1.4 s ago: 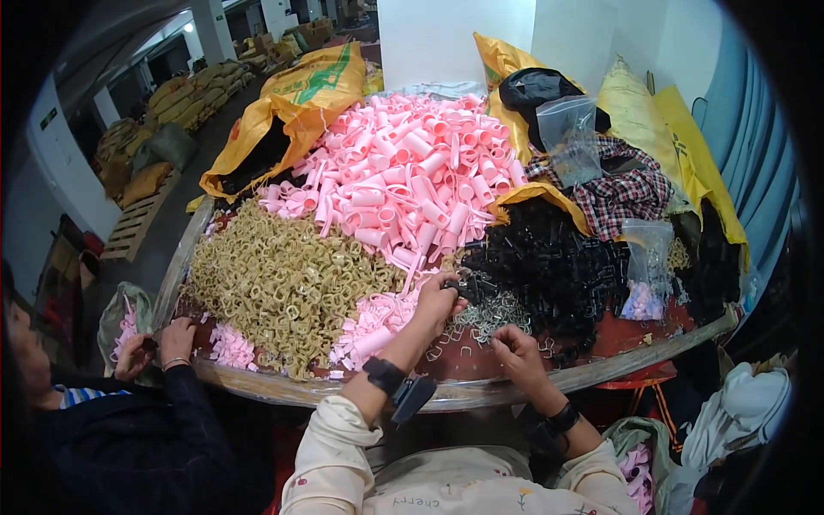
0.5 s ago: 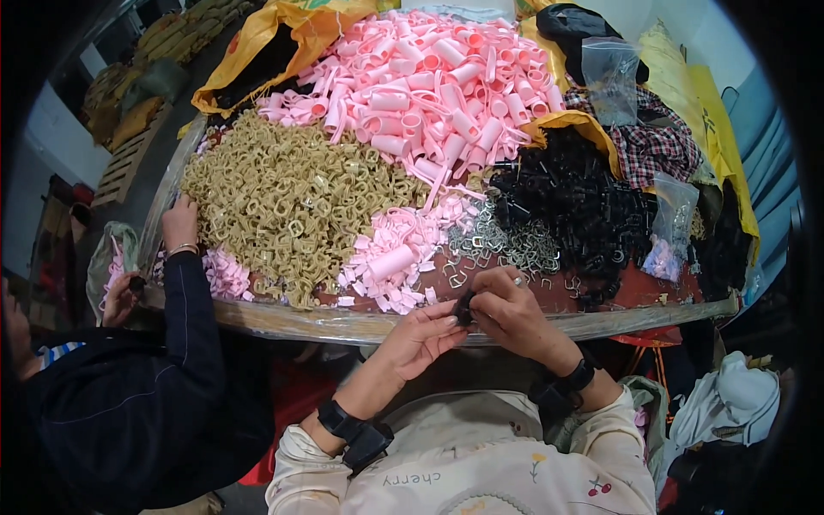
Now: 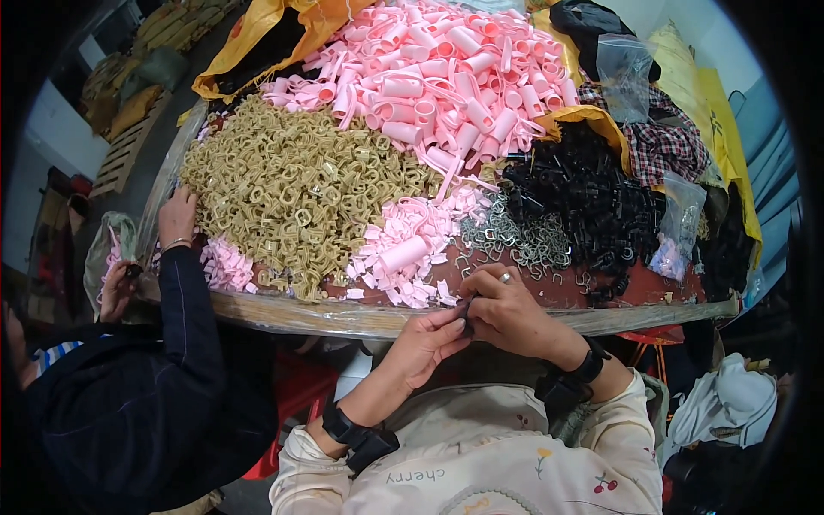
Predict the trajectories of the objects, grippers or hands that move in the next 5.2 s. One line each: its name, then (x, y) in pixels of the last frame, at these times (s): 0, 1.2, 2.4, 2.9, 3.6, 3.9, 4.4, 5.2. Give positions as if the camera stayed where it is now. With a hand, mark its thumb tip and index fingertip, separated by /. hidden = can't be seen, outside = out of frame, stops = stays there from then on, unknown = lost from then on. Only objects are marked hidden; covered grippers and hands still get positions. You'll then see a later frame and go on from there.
black plastic handle insert: (466, 318) (467, 290) (473, 299) (462, 301) (463, 303) (454, 298) (420, 281) (379, 270)
small metal spring clip: hidden (517, 254) (485, 299) (471, 308) hidden hidden hidden hidden
left hand: (458, 321)/(470, 310) (450, 303)/(464, 292) (454, 310)/(471, 298) (447, 315)/(461, 301) (449, 316)/(459, 306) (443, 314)/(452, 299) (409, 296)/(421, 280) (373, 285)/(384, 270)
right hand: (479, 324)/(478, 317) (528, 251)/(520, 249) (494, 299)/(496, 293) (477, 311)/(481, 306) (475, 331)/(480, 325) (466, 321)/(473, 315) (426, 297)/(435, 292) (409, 184)/(416, 185)

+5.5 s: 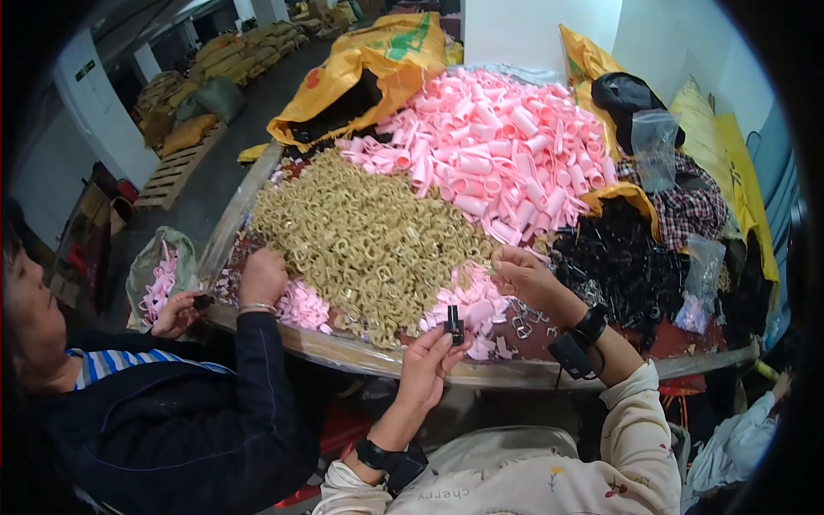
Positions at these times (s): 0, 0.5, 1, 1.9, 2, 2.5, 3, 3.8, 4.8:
black plastic handle insert: (453, 326) (490, 340) (497, 345) (474, 341) (476, 341) (495, 326) (532, 338) (579, 339) (607, 354)
tan plastic locking ring: (491, 265) (498, 342) (497, 351) (475, 348) (478, 347) (498, 332) hidden hidden hidden
small pink plastic button: hidden hidden hidden hidden hidden hidden (551, 325) (579, 328) hidden
left hand: (448, 338)/(457, 324) (480, 351)/(488, 340) (485, 356)/(495, 348) (469, 351)/(475, 344) (469, 350)/(475, 343) (491, 333)/(494, 326) (527, 348)/(527, 342) (482, 435)/(489, 421) (468, 378)/(470, 372)
right hand: (495, 267)/(496, 273) (509, 335)/(509, 339) (504, 349)/(506, 351) (510, 348)/(511, 342) (502, 349)/(505, 344) (522, 316)/(521, 320) (548, 328)/(544, 329) (579, 330)/(579, 330) (613, 344)/(612, 345)

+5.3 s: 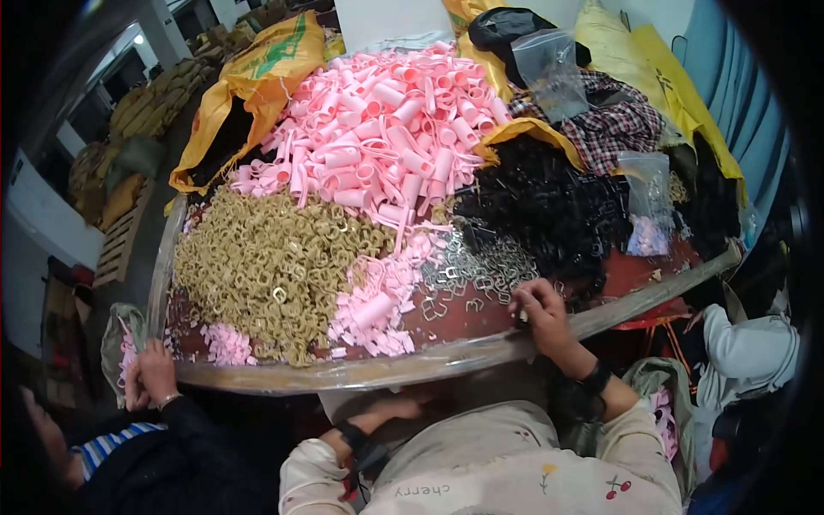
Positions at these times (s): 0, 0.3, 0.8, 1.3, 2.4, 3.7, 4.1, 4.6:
black plastic handle insert: (520, 317) (491, 330) (476, 316) (456, 290) (454, 298) (400, 263) (416, 275) (421, 298)
tan plastic locking ring: (523, 315) (493, 330) (478, 321) (454, 300) (454, 310) (398, 272) (410, 278) (418, 297)
small pink plastic button: hidden hidden hidden (480, 282) (456, 308) hidden hidden hidden
pink cylindrical handle with strap: hidden hidden hidden hidden hidden (438, 183) (442, 264) (449, 295)
left hand: (425, 412)/(429, 399) (448, 400)/(457, 380) (469, 323)/(476, 313) (446, 301)/(452, 292) (446, 310)/(453, 302) (396, 270)/(401, 259) (408, 280)/(413, 266) (422, 296)/(427, 284)
right hand: (525, 295)/(521, 295) (493, 306)/(487, 311) (482, 295)/(479, 295) (483, 283)/(479, 284) (463, 306)/(461, 296) (453, 195)/(442, 167) (436, 242)/(420, 249) (444, 268)/(432, 278)

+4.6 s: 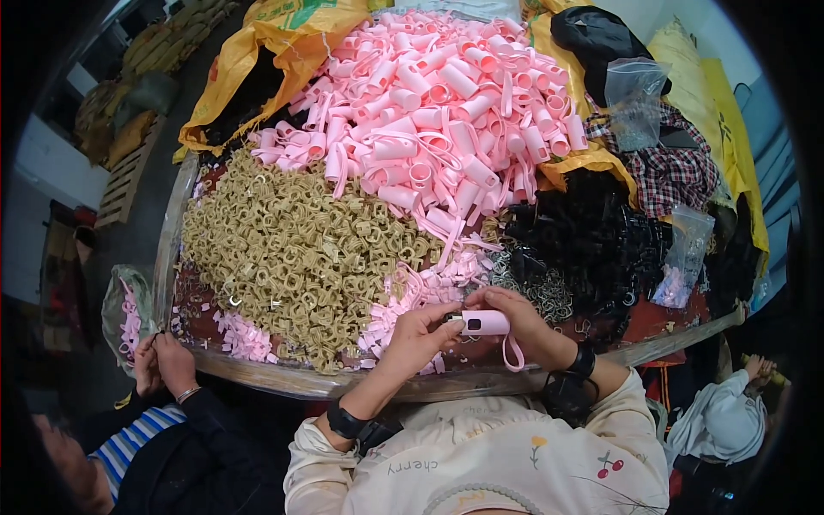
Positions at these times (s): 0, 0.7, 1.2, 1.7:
black plastic handle insert: (457, 322) (487, 370) hidden hidden
pink cylindrical handle with strap: (485, 323) (499, 377) (488, 369) (499, 382)
left hand: (460, 324)/(465, 307) (474, 353)/(480, 329) (467, 297)/(492, 280) (496, 328)/(503, 284)
right hand: (485, 294)/(471, 302) (493, 404)/(465, 355) (492, 385)/(468, 353) (504, 395)/(481, 367)

